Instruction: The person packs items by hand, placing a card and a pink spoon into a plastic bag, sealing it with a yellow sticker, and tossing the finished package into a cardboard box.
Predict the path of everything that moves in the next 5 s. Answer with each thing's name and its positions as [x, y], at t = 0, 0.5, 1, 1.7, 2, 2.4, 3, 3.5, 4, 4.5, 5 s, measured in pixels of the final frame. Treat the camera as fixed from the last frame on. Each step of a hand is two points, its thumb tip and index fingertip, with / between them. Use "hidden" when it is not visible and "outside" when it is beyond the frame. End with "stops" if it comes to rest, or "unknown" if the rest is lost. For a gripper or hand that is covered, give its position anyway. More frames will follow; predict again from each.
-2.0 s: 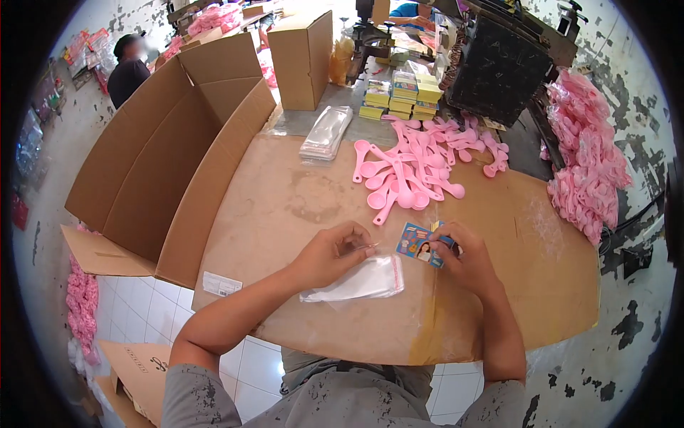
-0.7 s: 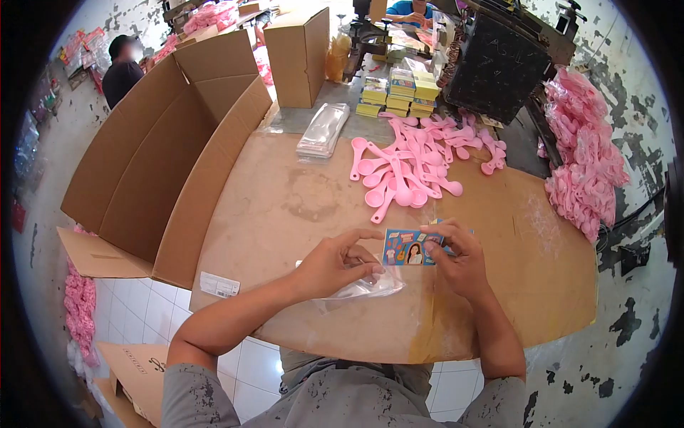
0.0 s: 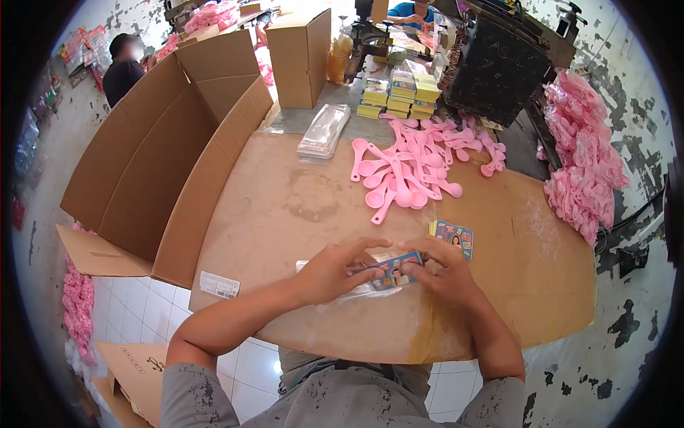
blue printed card with yellow back: [397, 272] [368, 286] [366, 278] [370, 276] [370, 283] [375, 279] [375, 286] [376, 293] [379, 293] [375, 283] [368, 293]
clear plastic bag: [369, 279] [365, 287] [355, 285] [361, 285] [359, 293] [368, 284] [372, 269] [374, 284] [377, 282] [376, 276] [369, 287]
pink plastic spoon: [400, 180] [400, 180] [396, 175] [408, 230] [396, 237] [369, 283] [377, 268] hidden hidden hidden [351, 314]
left hand: [377, 275]/[387, 240] [379, 278]/[387, 241] [374, 272]/[381, 254] [380, 270]/[389, 246] [378, 263]/[389, 251] [380, 269]/[392, 259] [374, 272]/[385, 239] [368, 260]/[387, 244] [370, 257]/[385, 239] [371, 257]/[381, 229] [372, 270]/[380, 232]
right hand: [407, 267]/[403, 247] [396, 279]/[396, 267] [395, 177]/[396, 163] [416, 222]/[417, 197] [405, 237]/[414, 203] [413, 250]/[393, 251] [397, 259]/[396, 251] [387, 246]/[388, 237] [388, 242]/[386, 229] [398, 229]/[399, 219] [388, 237]/[384, 220]

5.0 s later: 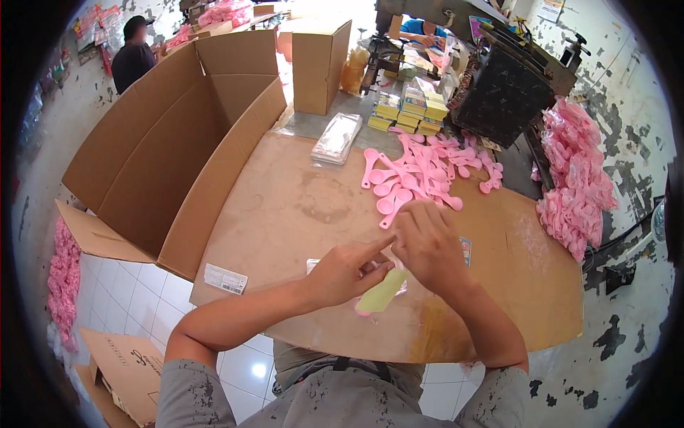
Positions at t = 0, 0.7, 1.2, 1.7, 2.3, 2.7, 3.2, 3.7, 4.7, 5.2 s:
blue printed card with yellow back: [382, 290] [388, 277] [395, 272] [400, 274] [400, 274] [401, 260] hidden hidden hidden hidden
clear plastic bag: [383, 285] [388, 270] [395, 264] [400, 275] [400, 277] [400, 264] [224, 99] hidden hidden hidden
pink plastic spoon: [366, 309] [379, 302] [388, 295] [392, 297] [394, 300] [397, 287] [225, 98] hidden hidden hidden
blue printed card with yellow back: [463, 251] [463, 251] [463, 251] [463, 251] [463, 251] [463, 251] [463, 251] [457, 247] [419, 254] [418, 251]
clear plastic bag: hidden [357, 284] [357, 284] [357, 284] [357, 284] [357, 284] [357, 284] [365, 278] [364, 264] [361, 270]
left hand: [386, 269]/[395, 234] [385, 246]/[390, 227] [385, 249]/[390, 233] [385, 255]/[391, 248] [385, 256]/[391, 248] [387, 255]/[393, 242] [345, 195]/[345, 178] [375, 269]/[377, 255] [380, 249]/[381, 228] [381, 256]/[385, 239]
right hand: [403, 239]/[401, 223] [539, 244]/[541, 229] [409, 259]/[405, 246] [418, 259]/[413, 252] [418, 260]/[413, 245] [417, 265]/[414, 242] [455, 237]/[457, 218] [461, 241]/[462, 231] [430, 260]/[424, 241] [430, 256]/[424, 237]

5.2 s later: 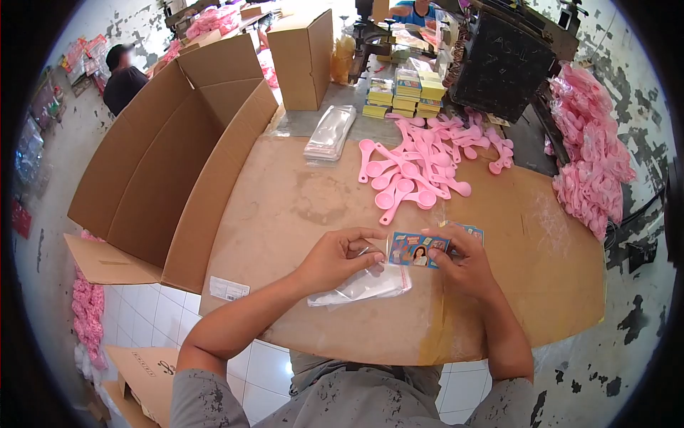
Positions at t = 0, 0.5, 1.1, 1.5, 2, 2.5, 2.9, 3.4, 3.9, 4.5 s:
blue printed card with yellow back: [418, 250] [414, 268] [403, 264] [368, 283] [366, 263] [367, 273] [355, 296] [359, 309] [362, 308] [365, 307]
clear plastic bag: [357, 275] [357, 285] [357, 288] [359, 290] [351, 278] [357, 285] [356, 291] [356, 307] [355, 283] [359, 303]
pink plastic spoon: hidden hidden hidden hidden [444, 173] [418, 233] [393, 253] [370, 299] [381, 266] [376, 282]
left hand: [379, 257]/[384, 238] [382, 271]/[390, 245] [382, 270]/[388, 243] [384, 270]/[390, 248] [376, 249]/[380, 234] [381, 257]/[390, 240] [382, 261]/[392, 250] [381, 271]/[396, 249] [379, 271]/[388, 238] [370, 272]/[381, 235]
right hand: [433, 253]/[424, 233] [428, 260]/[418, 240] [419, 260]/[420, 230] [402, 258]/[404, 254] [454, 170]/[457, 165] [438, 216]/[437, 205] [419, 231]/[414, 227] [397, 268]/[396, 261] [405, 243]/[403, 231] [392, 253]/[392, 236]

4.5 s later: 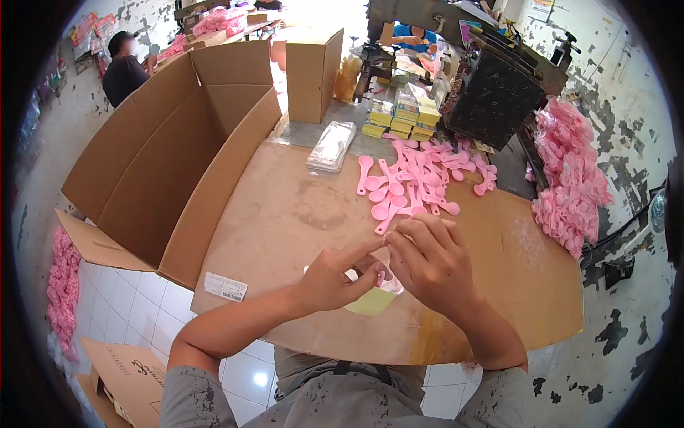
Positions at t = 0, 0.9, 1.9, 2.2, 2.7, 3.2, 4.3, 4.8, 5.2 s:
blue printed card with yellow back: [371, 300] [378, 290] [393, 287] [391, 290] [393, 288] [402, 277] hidden hidden hidden
clear plastic bag: [376, 289] [379, 280] [394, 281] [392, 286] [393, 283] [400, 271] hidden hidden hidden
pink plastic spoon: [382, 277] [380, 264] [391, 265] [391, 266] [390, 261] [392, 249] hidden hidden hidden
blue printed card with yellow back: [451, 249] [451, 249] [451, 249] [451, 249] [451, 249] [451, 249] [452, 251] [407, 278] [415, 270]
clear plastic bag: hidden [352, 292] [352, 292] [352, 292] [352, 292] [352, 292] [366, 281] stops
left hand: [374, 270]/[387, 237] [374, 254]/[382, 221] [378, 262]/[390, 255] [381, 261]/[389, 258] [383, 262]/[391, 253] [386, 258]/[393, 241] [375, 273]/[375, 261] stops
right hand: [397, 252]/[399, 236] [554, 254]/[557, 238] [414, 264]/[409, 258] [413, 266]/[408, 261] [413, 263]/[408, 244] [417, 267]/[410, 249] [461, 246]/[462, 238] [412, 283]/[408, 273] [421, 276]/[417, 265]

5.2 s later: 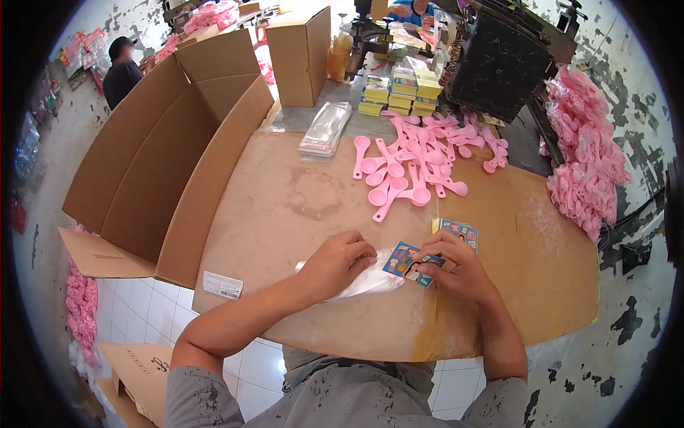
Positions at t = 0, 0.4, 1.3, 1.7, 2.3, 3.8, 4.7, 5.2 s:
blue printed card with yellow back: [413, 264] [409, 267] [412, 261] [415, 255] [396, 257] [363, 274] [352, 296] [359, 299]
clear plastic bag: [360, 277] [358, 280] [351, 283] [350, 283] [353, 285] [354, 282] [352, 296] [371, 277]
pink plastic spoon: [388, 199] [388, 199] [388, 199] [388, 199] [388, 199] [421, 225] [355, 296] [386, 265]
left hand: [371, 265]/[373, 254] [372, 264]/[374, 253] [376, 259]/[378, 233] [376, 258]/[378, 230] [381, 265]/[387, 235] [379, 257]/[387, 234] [378, 258]/[391, 246] [384, 280]/[393, 241]
right hand: [421, 269]/[416, 257] [418, 269]/[412, 256] [424, 259]/[418, 241] [429, 253]/[423, 236] [419, 254]/[422, 235] [427, 210]/[433, 181] [396, 253]/[387, 244] [405, 247]/[408, 240]

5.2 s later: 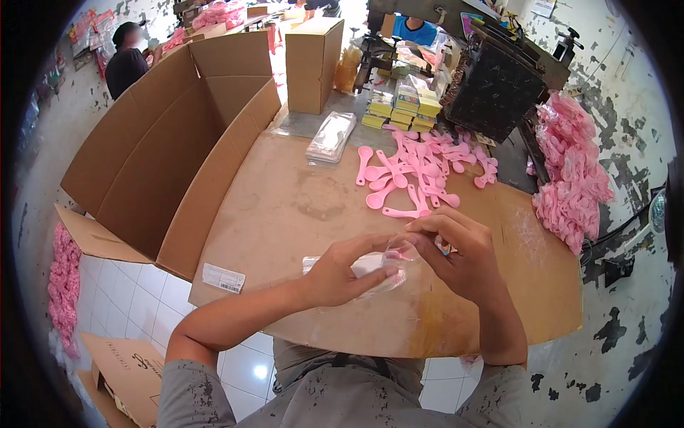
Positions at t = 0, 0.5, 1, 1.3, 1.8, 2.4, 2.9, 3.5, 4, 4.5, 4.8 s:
blue printed card with yellow back: [369, 289] [380, 290] [384, 288] [388, 281] [390, 278] [396, 276] [395, 277] [396, 271] [385, 235] hidden hidden
clear plastic bag: [388, 263] [382, 282] [387, 272] [388, 271] [392, 268] [398, 273] [396, 274] [397, 270] [385, 239] hidden hidden
pink plastic spoon: [398, 256] [391, 266] [387, 257] [385, 254] [384, 253] hidden hidden [393, 297] [387, 272] hidden hidden
clear plastic bag: hidden hidden hidden [367, 282] [367, 282] [367, 282] [367, 282] [367, 282] [367, 282] [367, 282] [376, 263]
left hand: [392, 271]/[402, 237] [382, 265]/[392, 230] [382, 255]/[389, 224] [381, 249]/[386, 221] [379, 246]/[388, 231] [380, 255]/[388, 247] [384, 255]/[389, 248] [380, 250]/[388, 242] [365, 234]/[370, 221] [372, 262]/[375, 242] [370, 260]/[370, 249]
right hand: [416, 239]/[419, 233] [400, 247]/[402, 230] [530, 238]/[531, 242] [551, 245]/[554, 234] [410, 262]/[406, 248] [420, 256]/[414, 251] [416, 261]/[411, 254] [410, 263]/[406, 242] [430, 253]/[423, 237] [459, 246]/[460, 232] [462, 243]/[465, 232]

